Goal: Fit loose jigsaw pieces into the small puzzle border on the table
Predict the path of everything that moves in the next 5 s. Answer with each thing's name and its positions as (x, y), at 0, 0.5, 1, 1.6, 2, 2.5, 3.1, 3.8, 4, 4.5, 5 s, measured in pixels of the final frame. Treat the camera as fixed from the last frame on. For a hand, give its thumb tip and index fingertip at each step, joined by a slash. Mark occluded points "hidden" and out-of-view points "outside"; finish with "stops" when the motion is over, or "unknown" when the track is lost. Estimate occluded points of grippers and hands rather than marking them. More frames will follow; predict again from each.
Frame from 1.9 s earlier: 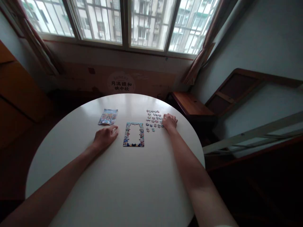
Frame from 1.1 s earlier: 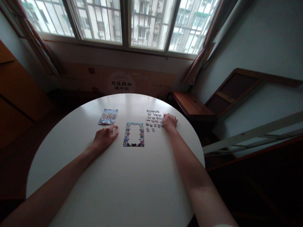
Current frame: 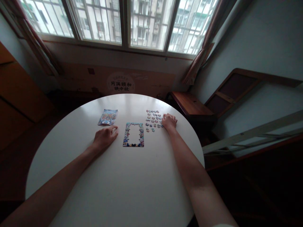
right hand: (164, 117)/(163, 116) (164, 117)/(163, 116) (164, 117)/(163, 116) (164, 117)/(164, 115) (164, 109)/(166, 99) (159, 114)/(161, 104) (157, 113)/(159, 105) (148, 111)/(149, 107) (146, 111)/(148, 108) (154, 107)/(153, 106) (148, 110)/(147, 109)

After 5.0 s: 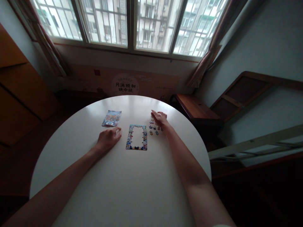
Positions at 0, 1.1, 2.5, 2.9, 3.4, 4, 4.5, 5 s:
right hand: (152, 113)/(151, 111) (162, 109)/(159, 110) (167, 110)/(159, 116) (168, 110)/(163, 116) (171, 109)/(162, 118) (163, 110)/(157, 120) (177, 109)/(166, 115) (173, 112)/(166, 119)

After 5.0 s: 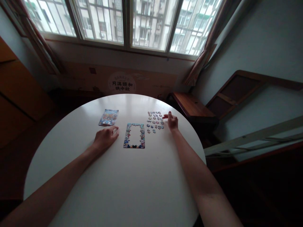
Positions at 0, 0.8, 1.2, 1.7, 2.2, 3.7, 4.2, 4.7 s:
dark jigsaw piece: (152, 127) (152, 127) (152, 127) (152, 127) (152, 127) (152, 127) (147, 126) (135, 129)
left hand: (118, 131)/(117, 129) (118, 131)/(118, 129) (118, 131)/(118, 129) (118, 131)/(118, 129) (119, 131)/(118, 129) (119, 131)/(119, 128) (120, 129)/(121, 126) (130, 133)/(131, 130)
right hand: (170, 110)/(163, 117) (173, 111)/(164, 119) (175, 111)/(165, 119) (176, 111)/(165, 119) (176, 112)/(166, 118) (153, 126)/(153, 125) (148, 122)/(150, 122) (137, 130)/(138, 130)

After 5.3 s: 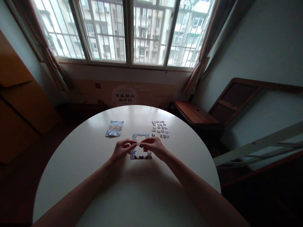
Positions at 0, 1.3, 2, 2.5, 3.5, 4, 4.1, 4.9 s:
right hand: (140, 144)/(139, 144) (150, 131)/(138, 142) (147, 134)/(141, 140) (152, 133)/(150, 134) (139, 145)/(139, 146) (138, 147)/(138, 149) (138, 146)/(138, 148) (140, 145)/(139, 146)

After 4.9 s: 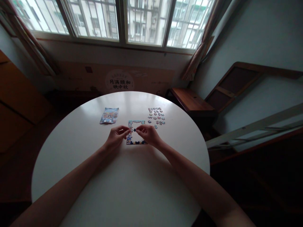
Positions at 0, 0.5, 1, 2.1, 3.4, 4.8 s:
dark jigsaw piece: (135, 130) (135, 129) (135, 131) (142, 131) (140, 134) (141, 140)
left hand: (132, 131)/(130, 131) (132, 130)/(130, 130) (133, 132)/(131, 132) (135, 138)/(137, 137) (134, 144)/(136, 145) (135, 144)/(137, 144)
right hand: (136, 130)/(135, 132) (136, 129)/(135, 131) (135, 131)/(133, 128) (143, 131)/(143, 129) (142, 135)/(138, 134) (147, 132)/(145, 133)

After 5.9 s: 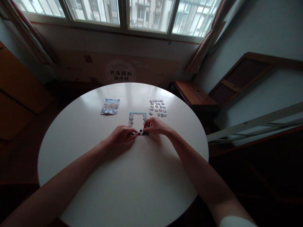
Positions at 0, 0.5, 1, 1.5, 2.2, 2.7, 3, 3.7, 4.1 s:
right hand: (144, 131)/(144, 130) (144, 130)/(144, 130) (151, 123)/(152, 123) (152, 126)/(152, 126) (143, 131)/(139, 131) (143, 131)/(139, 132) (143, 131)/(139, 131) (144, 131)/(140, 131) (142, 124)/(141, 122)

